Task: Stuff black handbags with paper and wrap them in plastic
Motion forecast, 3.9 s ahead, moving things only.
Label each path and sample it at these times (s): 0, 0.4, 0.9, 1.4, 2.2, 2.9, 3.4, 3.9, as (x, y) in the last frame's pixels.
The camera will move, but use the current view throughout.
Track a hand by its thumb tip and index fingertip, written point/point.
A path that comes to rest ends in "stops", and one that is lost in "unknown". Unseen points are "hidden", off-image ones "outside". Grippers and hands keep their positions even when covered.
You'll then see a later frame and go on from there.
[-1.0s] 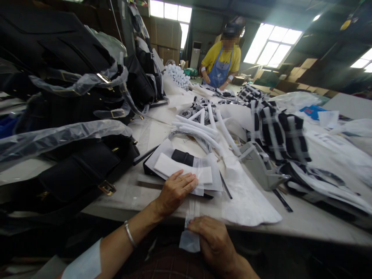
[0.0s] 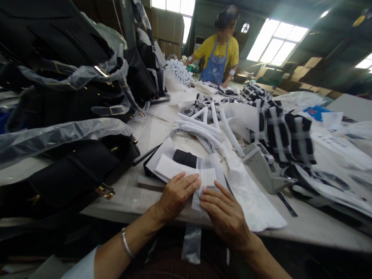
right hand: (208, 206)/(199, 206) (203, 192)/(204, 193) (203, 188)/(201, 191) (202, 186)/(200, 189) (204, 157)/(202, 158) (203, 158)/(200, 155) (203, 161)/(202, 160) (214, 235)/(203, 231)

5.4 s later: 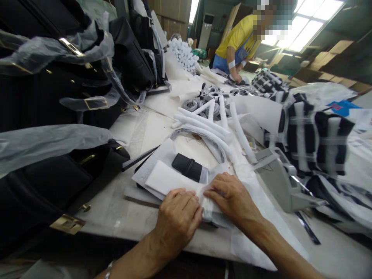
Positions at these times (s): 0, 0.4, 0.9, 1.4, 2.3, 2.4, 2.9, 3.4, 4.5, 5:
clear plastic strip: (206, 198) (205, 187) (208, 187) (210, 188) stops
piece of clear tape: hidden hidden hidden hidden hidden hidden (339, 211) hidden (206, 175) (205, 170)
left hand: (202, 207)/(203, 207) (203, 211)/(208, 201) (207, 217)/(209, 202) (208, 222)/(210, 203) (205, 217)/(214, 202) (206, 216)/(213, 201) (207, 217)/(212, 201) (204, 218)/(210, 202) (201, 213)/(208, 199) (202, 215)/(209, 202)
right hand: (205, 191)/(210, 197) (203, 185)/(206, 189) (202, 183)/(206, 186) (210, 195)/(208, 177) (310, 186)/(302, 191) (309, 185)/(304, 190) (349, 212)/(349, 219) unknown

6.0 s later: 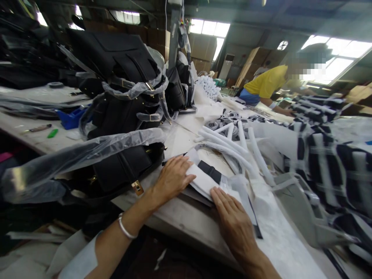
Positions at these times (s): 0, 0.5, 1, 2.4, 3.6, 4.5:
black handbag covered with white paper and foam: (206, 182) (215, 183) (214, 185) (214, 184) (215, 185) (218, 181)
left hand: (193, 176)/(196, 167) (191, 199)/(197, 179) (187, 207)/(199, 189) (191, 197)/(199, 191) (194, 207)/(202, 198) (196, 191)/(204, 183)
right hand: (221, 206)/(212, 191) (211, 200)/(205, 183) (207, 201)/(201, 185) (202, 199)/(197, 185) (211, 202)/(202, 189) (204, 194)/(204, 179)

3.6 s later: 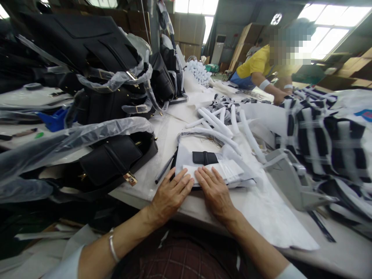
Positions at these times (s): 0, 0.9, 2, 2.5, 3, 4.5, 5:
black handbag covered with white paper and foam: (208, 168) (210, 165) (203, 162) (199, 159) (201, 158) (199, 159) (197, 151)
clear plastic strip: hidden hidden hidden (261, 207) (260, 212) hidden (205, 205)
left hand: (188, 189)/(195, 181) (189, 175)/(196, 167) (179, 173)/(186, 165) (178, 170)/(182, 160) (178, 169)/(181, 160) (176, 169)/(180, 160) (168, 166)/(171, 155)
right hand: (205, 184)/(195, 173) (198, 177)/(196, 163) (222, 180)/(215, 173) (257, 175)/(258, 179) (254, 199)/(249, 189) unknown

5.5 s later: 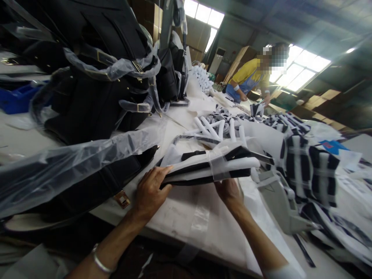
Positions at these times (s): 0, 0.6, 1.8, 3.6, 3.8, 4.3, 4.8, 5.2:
black handbag covered with white paper and foam: (201, 167) (201, 179) (199, 182) (212, 185) stops
clear plastic strip: (201, 217) (180, 233) (199, 145) (198, 148) (198, 158) (193, 190) (193, 220) (192, 228)
left hand: (167, 179)/(172, 167) (174, 189)/(183, 180) (179, 196)/(189, 188) (190, 196)/(197, 187) (191, 197)/(197, 188) (188, 196)/(193, 182) (187, 197)/(196, 192) (189, 197)/(197, 190)
right hand: (211, 176)/(212, 167) (194, 215)/(191, 203) (199, 144)/(197, 144) (196, 157)/(197, 157) (195, 164)/(195, 165) (196, 197)/(186, 192) (207, 254)/(192, 241) (192, 242)/(180, 238)

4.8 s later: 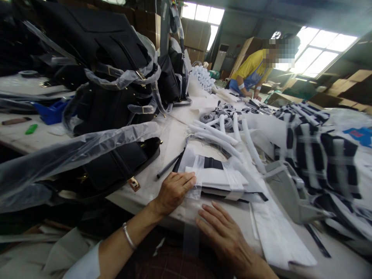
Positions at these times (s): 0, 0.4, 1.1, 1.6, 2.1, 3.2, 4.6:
clear plastic strip: (194, 203) (193, 210) (189, 215) (189, 213) (189, 217) (189, 215) (196, 168)
left hand: (189, 184)/(197, 180) (191, 185)/(198, 179) (192, 186)/(198, 179) (191, 184)/(196, 175) (192, 185)/(196, 182) (191, 188)/(196, 185) (193, 172)/(194, 178)
right hand: (208, 231)/(194, 221) (194, 221)/(183, 217) (198, 197)/(196, 196) (195, 183)/(194, 184) (199, 192)/(197, 194) (195, 208)/(184, 206) (200, 171)/(203, 174)

